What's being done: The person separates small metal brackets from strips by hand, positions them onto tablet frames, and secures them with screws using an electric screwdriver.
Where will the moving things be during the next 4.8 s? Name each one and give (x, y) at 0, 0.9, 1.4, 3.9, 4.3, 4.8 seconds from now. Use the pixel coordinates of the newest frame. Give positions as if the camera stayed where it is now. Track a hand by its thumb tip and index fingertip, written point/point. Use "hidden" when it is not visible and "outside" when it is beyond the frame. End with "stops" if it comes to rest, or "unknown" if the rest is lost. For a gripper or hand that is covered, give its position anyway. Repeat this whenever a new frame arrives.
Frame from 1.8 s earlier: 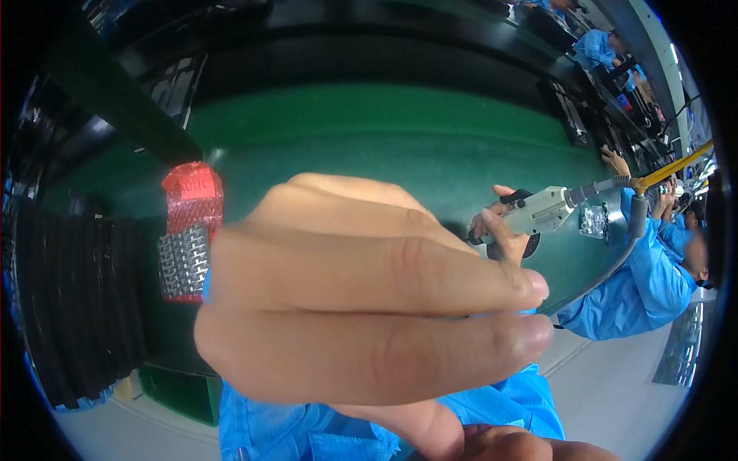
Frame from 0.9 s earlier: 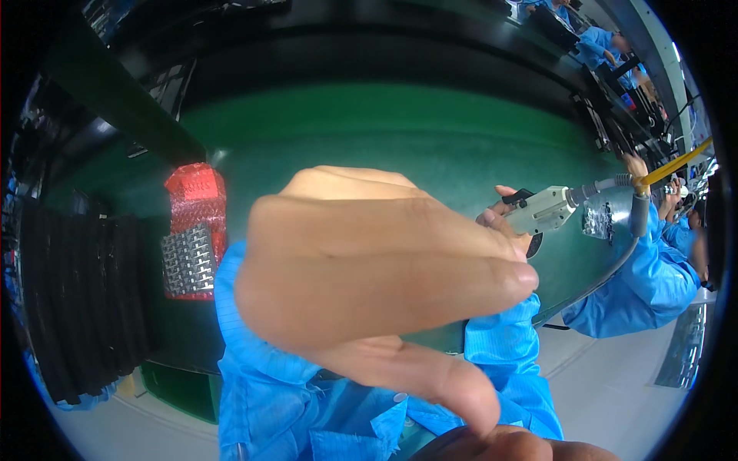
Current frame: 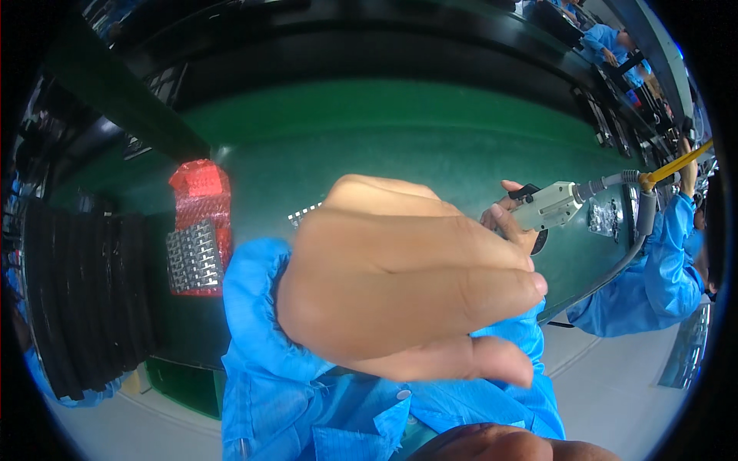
gray electric screwdriver: (547, 207) (528, 197) (514, 205) hidden (509, 207) (518, 210)
stack of metal bracket strips: (195, 258) (196, 235) (174, 252) (188, 256) (197, 261) (211, 253)
left hand: (497, 367)/(518, 277) (233, 246)/(175, 221) (167, 243)/(146, 225) (221, 275)/(173, 234) (218, 279)/(173, 235) (223, 265)/(178, 229)
right hand: (492, 206)/(504, 181) (486, 192)/(491, 168) (481, 196)/(486, 170) unknown

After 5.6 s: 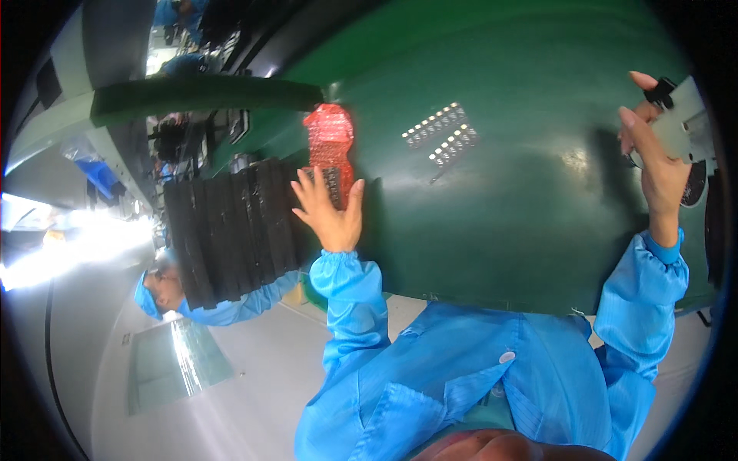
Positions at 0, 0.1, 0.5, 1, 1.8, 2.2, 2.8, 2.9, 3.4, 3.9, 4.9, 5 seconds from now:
gray electric screwdriver: (678, 127) (679, 125) (681, 129) (681, 124) (667, 131) (659, 114) (668, 119) (688, 129) hidden hidden (671, 105) (661, 109)
short metal bracket strip: (453, 145) (453, 145) (453, 145) (458, 158) (462, 168) (460, 162) (422, 154) (403, 153) stops
left hand: (355, 183)/(321, 167) (368, 175)/(349, 161) (435, 172)/(417, 152) (438, 181)/(428, 162) (438, 183)/(427, 178) (438, 184)/(429, 184) (443, 165)/(436, 154) (472, 173)/(465, 164) (512, 191)/(510, 184) (496, 149)/(498, 137) (458, 145)/(471, 128) (460, 132)/(472, 114)
right hand: (626, 110)/(629, 72) (625, 110)/(628, 70) (622, 116)/(627, 75) (623, 113)/(627, 72) (610, 125)/(622, 85) (606, 117)/(621, 80) (609, 119)/(622, 80) (621, 116)/(633, 80) (642, 111)/(645, 73) (644, 106)/(646, 70) (613, 105)/(622, 69) (613, 119)/(620, 84)

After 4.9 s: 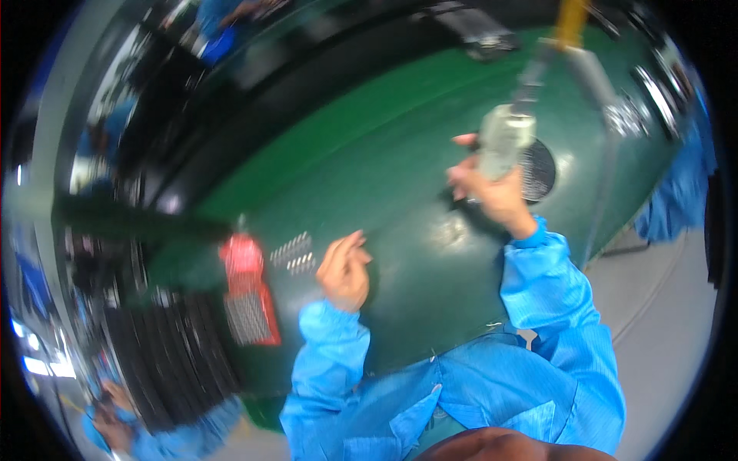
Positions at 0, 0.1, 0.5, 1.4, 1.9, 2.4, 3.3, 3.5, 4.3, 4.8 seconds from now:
gray electric screwdriver: (504, 141) (497, 149) (441, 176) (431, 155) (516, 143) (505, 128) (562, 100) (559, 99) (549, 99) (542, 97)
black and silver tablet frame: (473, 29) (473, 29) (473, 29) (411, 106) (446, 220) (430, 226) (427, 208) (427, 205) (438, 204) (440, 205)
left hand: (351, 247)/(357, 230) (349, 236)/(355, 219) (472, 104)/(462, 80) (393, 167)/(394, 136) (397, 261)/(384, 232) (437, 268)/(414, 213) (451, 295)/(437, 244) (428, 269)/(398, 225) (394, 198)/(369, 168) (396, 198)/(372, 167)
right hand: (457, 169)/(460, 139) (458, 179)/(460, 151) (450, 212)/(444, 184) (439, 195)/(435, 165) (502, 203)/(473, 160) (495, 191)/(457, 155) (514, 114)/(517, 92) (511, 115)/(514, 94) (505, 117)/(507, 97) (500, 123)/(501, 102)

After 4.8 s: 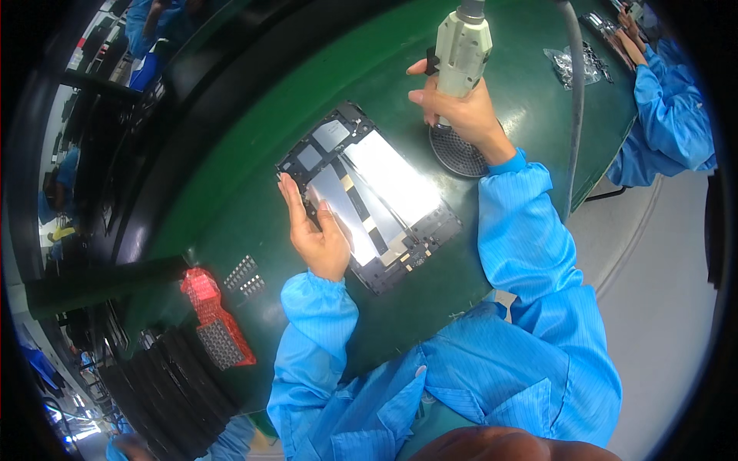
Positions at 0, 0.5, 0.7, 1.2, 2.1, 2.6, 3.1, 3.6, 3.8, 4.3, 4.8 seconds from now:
gray electric screwdriver: (461, 55) (472, 86) (472, 85) (505, 102) (493, 117) (495, 105) (498, 98) (515, 95) (482, 126) (370, 137) (375, 139)
black and silver tablet frame: (369, 198) (368, 196) (369, 201) (369, 201) (369, 201) (369, 201) (369, 201) (372, 197) (381, 183) (372, 179) (374, 176)
small metal bracket: hidden hidden hidden (336, 257) (344, 262) (360, 253) (360, 251) (362, 252) hidden hidden hidden
left hand: (321, 203)/(288, 177) (298, 197)/(289, 179) (289, 216)/(284, 201) (325, 268)/(320, 259) (332, 267)/(328, 255) (350, 257)/(343, 250) (356, 253)/(348, 251) (371, 274)/(360, 259) (384, 256)/(371, 236) (391, 245)/(378, 225) (394, 244)/(379, 225)
right hand: (414, 96)/(413, 72) (419, 131)/(415, 100) (419, 128)/(415, 97) (454, 119)/(440, 91) (431, 127)/(435, 82) (446, 126)/(439, 126) (446, 119)/(430, 83) (451, 117)/(438, 74) (412, 157)/(391, 109) (319, 199)/(309, 164) (323, 198)/(314, 159)

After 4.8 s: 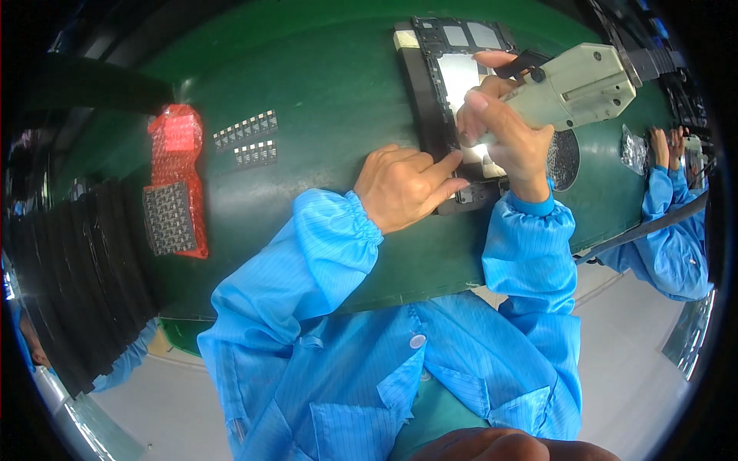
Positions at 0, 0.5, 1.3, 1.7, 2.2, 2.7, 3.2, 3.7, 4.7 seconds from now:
gray electric screwdriver: (567, 92) (567, 103) (626, 122) (615, 119) (650, 149) (584, 127) (577, 134) (576, 162) (613, 167)
black and silver tablet frame: (467, 112) (468, 111) (477, 117) (480, 118) (479, 109) (461, 105) (459, 100) (457, 96) outside
left hand: (457, 185)/(455, 158) (452, 188)/(450, 162) (455, 220)/(465, 199) (452, 219)/(464, 204) (461, 207)/(478, 196) (474, 217)/(494, 201) (476, 222)/(492, 207) (472, 225)/(486, 211) (391, 33)/(368, 17)
right hand: (468, 93)/(473, 54) (466, 99)/(477, 61) (583, 101)/(590, 86) (568, 96)/(577, 84) (600, 109)/(607, 92) (478, 129)/(488, 78) (468, 148)/(477, 95) (474, 156)/(491, 110) (545, 141)/(562, 93)

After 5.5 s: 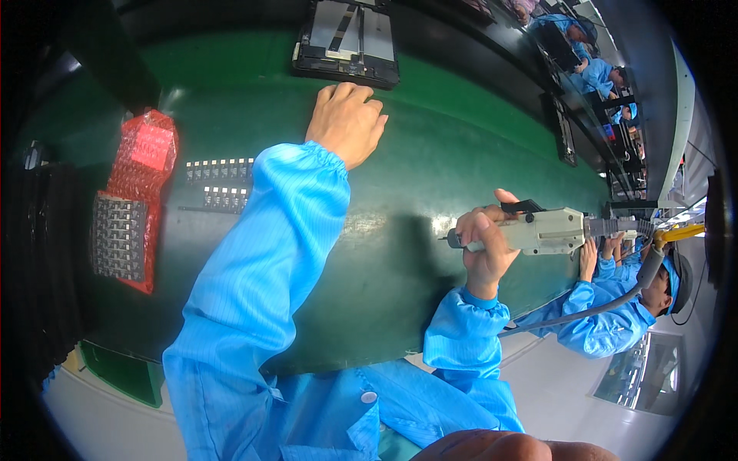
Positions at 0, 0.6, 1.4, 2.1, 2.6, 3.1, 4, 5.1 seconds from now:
gray electric screwdriver: (540, 232) (540, 227) (538, 215) (528, 216) (524, 204) (554, 202) stops
long metal bracket strip: (220, 169) (220, 169) (220, 169) (182, 173) (263, 149) (319, 184) (288, 167) (270, 170)
left hand: (381, 117)/(375, 104) (382, 117)/(376, 104) (378, 185)/(363, 141) (181, 191)/(173, 162) (272, 147)/(263, 145) (338, 179)/(337, 184) (315, 199)/(320, 196) (297, 203)/(300, 213)
right hand: (485, 217)/(499, 184) (493, 219)/(510, 178) (509, 196)/(527, 177) (486, 202)/(504, 179) (472, 195)/(517, 177) (512, 198)/(570, 196) (335, 171)/(327, 176) (315, 181)/(321, 189)

